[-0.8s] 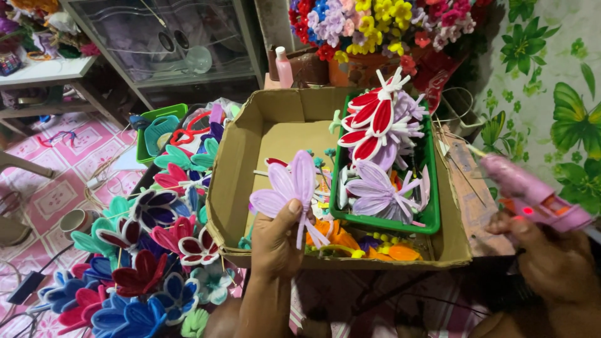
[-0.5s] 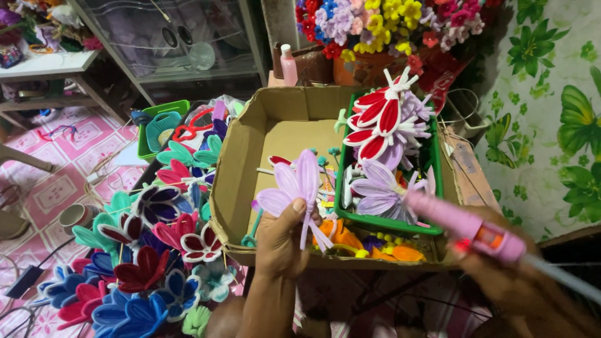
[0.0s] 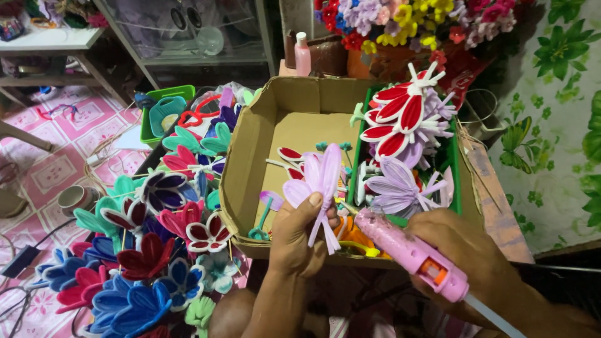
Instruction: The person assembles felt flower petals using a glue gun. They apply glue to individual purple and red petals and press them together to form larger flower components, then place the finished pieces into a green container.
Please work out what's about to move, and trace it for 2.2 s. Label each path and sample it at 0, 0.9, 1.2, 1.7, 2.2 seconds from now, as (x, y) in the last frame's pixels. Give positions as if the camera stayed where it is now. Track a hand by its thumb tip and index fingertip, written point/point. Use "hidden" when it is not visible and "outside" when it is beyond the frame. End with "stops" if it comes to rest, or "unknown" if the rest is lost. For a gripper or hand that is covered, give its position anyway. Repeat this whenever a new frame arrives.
pink glue gun: (410, 253) (396, 249) (395, 251) stops
right hand: (412, 275)/(408, 231) (384, 261)/(401, 242) stops

